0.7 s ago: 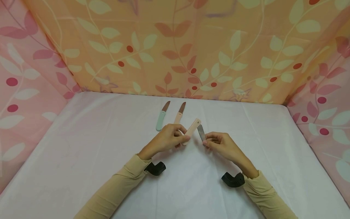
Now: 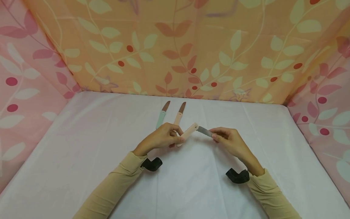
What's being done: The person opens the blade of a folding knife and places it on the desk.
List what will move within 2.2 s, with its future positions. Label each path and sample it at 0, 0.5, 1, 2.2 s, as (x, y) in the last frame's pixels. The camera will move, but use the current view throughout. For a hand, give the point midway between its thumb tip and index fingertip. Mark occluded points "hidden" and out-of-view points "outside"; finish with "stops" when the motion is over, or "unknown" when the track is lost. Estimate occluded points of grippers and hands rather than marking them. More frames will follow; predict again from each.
cream-handled folding knife: (194, 128) (198, 138) (199, 141) (197, 127)
left hand: (183, 141) (183, 148) (186, 151) (188, 139)
right hand: (210, 135) (214, 132) (215, 129) (216, 119)

